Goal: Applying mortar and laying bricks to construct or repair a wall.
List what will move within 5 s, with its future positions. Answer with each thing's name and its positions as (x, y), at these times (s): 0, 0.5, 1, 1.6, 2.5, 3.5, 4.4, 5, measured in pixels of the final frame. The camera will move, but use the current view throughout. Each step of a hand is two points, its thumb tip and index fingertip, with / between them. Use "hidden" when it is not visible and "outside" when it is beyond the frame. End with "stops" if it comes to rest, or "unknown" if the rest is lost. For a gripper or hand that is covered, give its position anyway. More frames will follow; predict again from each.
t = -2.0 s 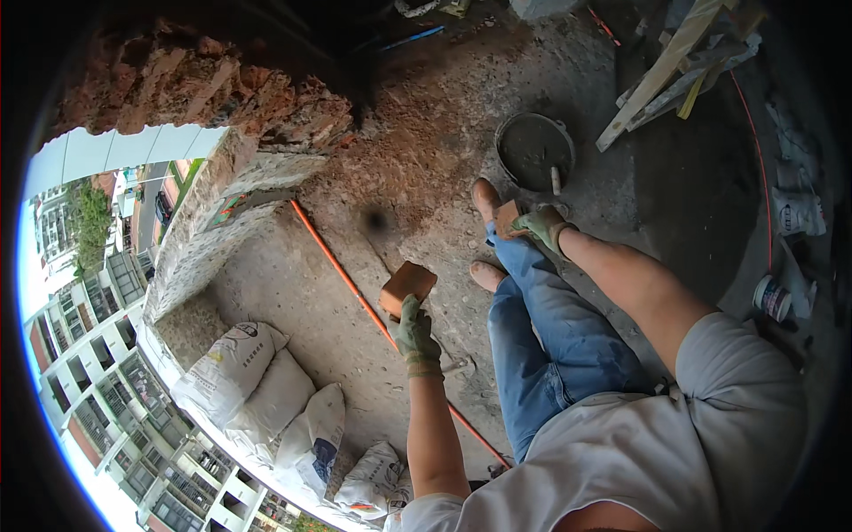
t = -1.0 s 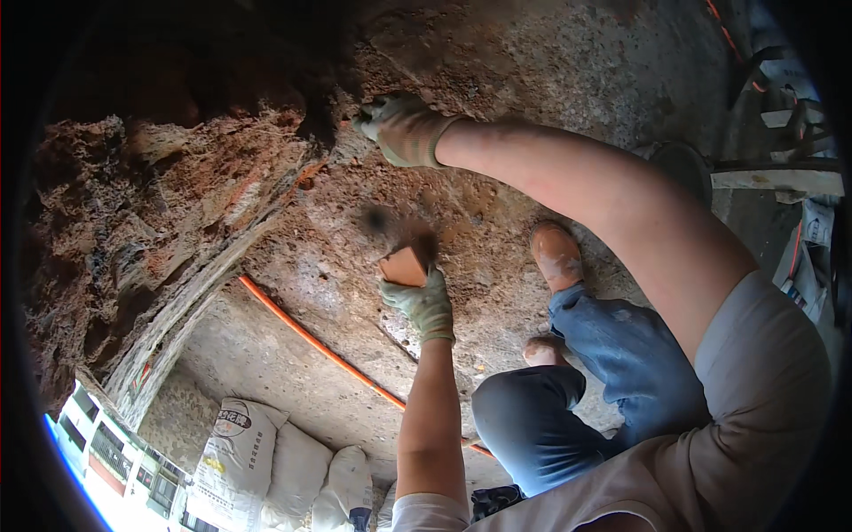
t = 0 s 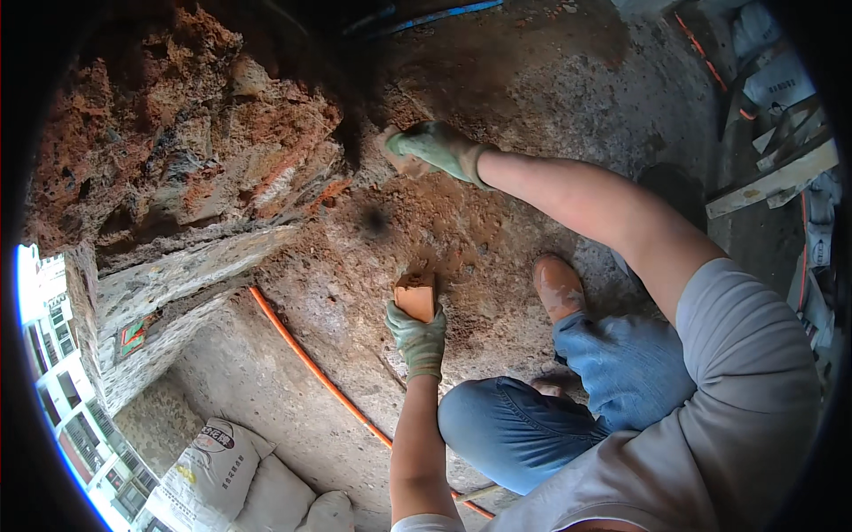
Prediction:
orange brick piece: (415, 297) (435, 275) (410, 304) (431, 301) (501, 290) stops
orange brick piece: (395, 148) (390, 98) (352, 138) (495, 246) (419, 306) stops
wooden-handled steel trowel: hidden hidden hidden hidden (725, 270) (719, 300) (703, 277) (724, 265)
left hand: (451, 292)/(399, 283) (445, 305)/(396, 296) (437, 310)/(386, 305) (451, 319)/(396, 296) (497, 263)/(462, 217) (474, 298)/(455, 252) (472, 292)/(459, 249) (467, 299)/(448, 256)
right hand: (421, 121)/(417, 127) (379, 131)/(375, 118) (353, 153)/(351, 140) (502, 259)/(495, 248) (677, 279)/(675, 289) (672, 304)/(671, 310) (661, 279)/(659, 281) (672, 280)/(677, 284)

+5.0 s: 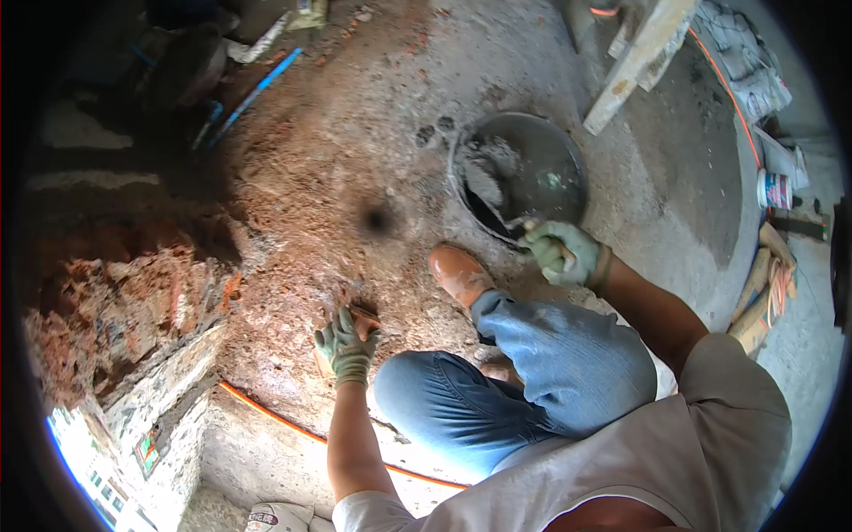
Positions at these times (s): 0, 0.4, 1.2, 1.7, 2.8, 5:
wooden-handled steel trowel: (503, 213) (544, 171) (552, 187) (555, 203) (521, 216) (537, 186)
left hand: (378, 336)/(344, 309) (387, 328)/(353, 302) (387, 326)/(354, 302) (385, 323)/(347, 292) (380, 333)/(348, 304) (380, 331)/(347, 301)
right hand: (536, 233)/(543, 234) (568, 193)/(573, 189) (581, 207)/(580, 204) (569, 216)/(576, 217) (552, 240)/(553, 236) (565, 220)/(575, 224)

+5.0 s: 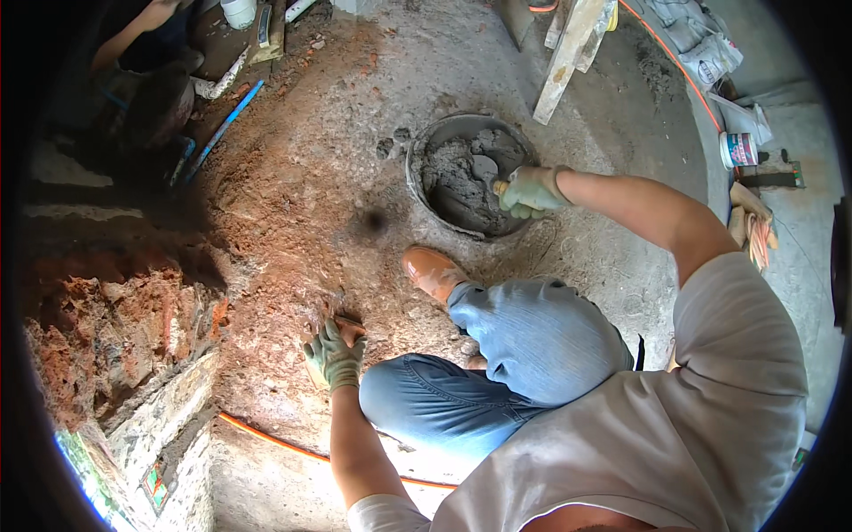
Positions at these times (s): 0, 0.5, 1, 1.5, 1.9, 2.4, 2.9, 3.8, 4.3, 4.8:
wooden-handled steel trowel: (489, 174) (479, 172) (478, 148) (473, 164) (467, 166) (492, 161) (482, 155) (489, 216) (447, 158) (499, 122)
right hand: (520, 201)/(531, 204) (521, 188)/(517, 186) (501, 179)/(507, 183) (497, 183)/(496, 194) (495, 183)/(492, 194) (529, 195)/(517, 188) (529, 176)/(530, 167) (512, 244)/(519, 243) (449, 172)/(450, 178) (555, 141)/(547, 131)

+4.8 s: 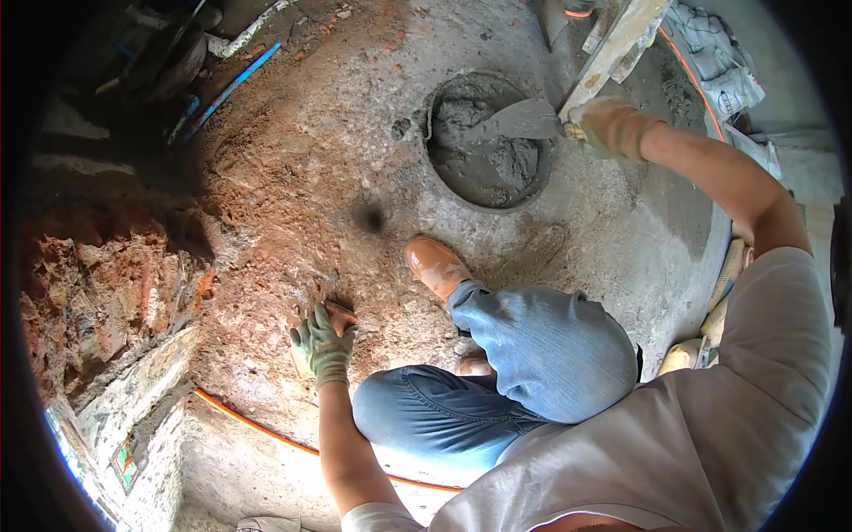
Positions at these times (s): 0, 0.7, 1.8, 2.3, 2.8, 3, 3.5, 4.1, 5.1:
wooden-handled steel trowel: (530, 121) (485, 189) (521, 174) (504, 191) (495, 152) (501, 112) (518, 156) (519, 166) (525, 168)
right hand: (584, 150)/(577, 138) (495, 212)/(500, 218) (551, 192)/(556, 188) (527, 215)/(531, 212) (528, 178)/(531, 175) (545, 137)/(543, 137) (561, 158)/(564, 155) (560, 168)/(560, 165) (563, 179)/(561, 176)

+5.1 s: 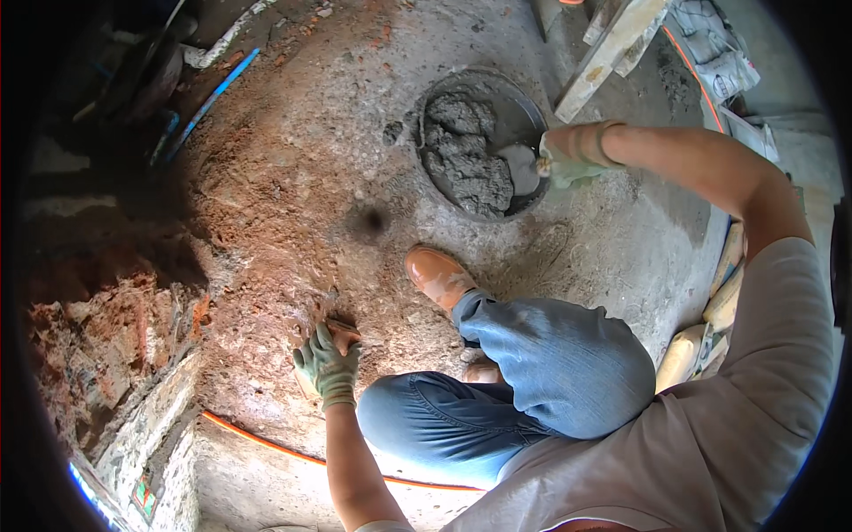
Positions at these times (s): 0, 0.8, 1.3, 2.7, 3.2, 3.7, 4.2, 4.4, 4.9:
wooden-handled steel trowel: (523, 168) (517, 146) (494, 148) (511, 151) (512, 132) (493, 188) (482, 132) (482, 135) (498, 174)
right hand: (565, 178)/(561, 175) (570, 145)/(565, 142) (538, 158)/(538, 157) (557, 166)/(555, 162) (556, 146)/(552, 147) (508, 216)/(511, 219) (541, 136)/(516, 165) (525, 150)/(528, 174) (537, 177)/(545, 185)

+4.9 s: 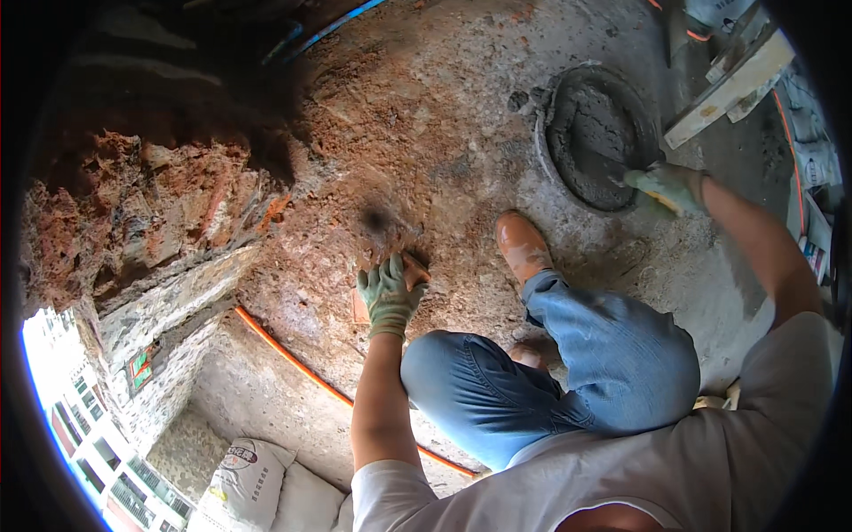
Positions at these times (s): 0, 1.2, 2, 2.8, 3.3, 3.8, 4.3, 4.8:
orange brick piece: (413, 271) (413, 271) (413, 271) (413, 271) (413, 271) (413, 271) (408, 271) (408, 237)
wooden-handled steel trowel: (606, 170) (604, 168) (596, 171) (591, 170) (443, 167) (308, 180) (393, 180) (436, 171)
left hand: (425, 285)/(400, 254) (413, 291)/(386, 254) (416, 290)/(389, 253) (423, 285)/(396, 250) (422, 288)/(392, 255) (420, 294)/(388, 264) (428, 286)/(391, 250) (437, 253)/(384, 216)
right hand: (640, 184)/(644, 195) (627, 175)/(633, 200) (625, 172)/(614, 186) (610, 203)/(608, 216) (488, 190)/(506, 199) (335, 195)/(352, 194) (420, 204)/(427, 208) (462, 224)/(460, 218)

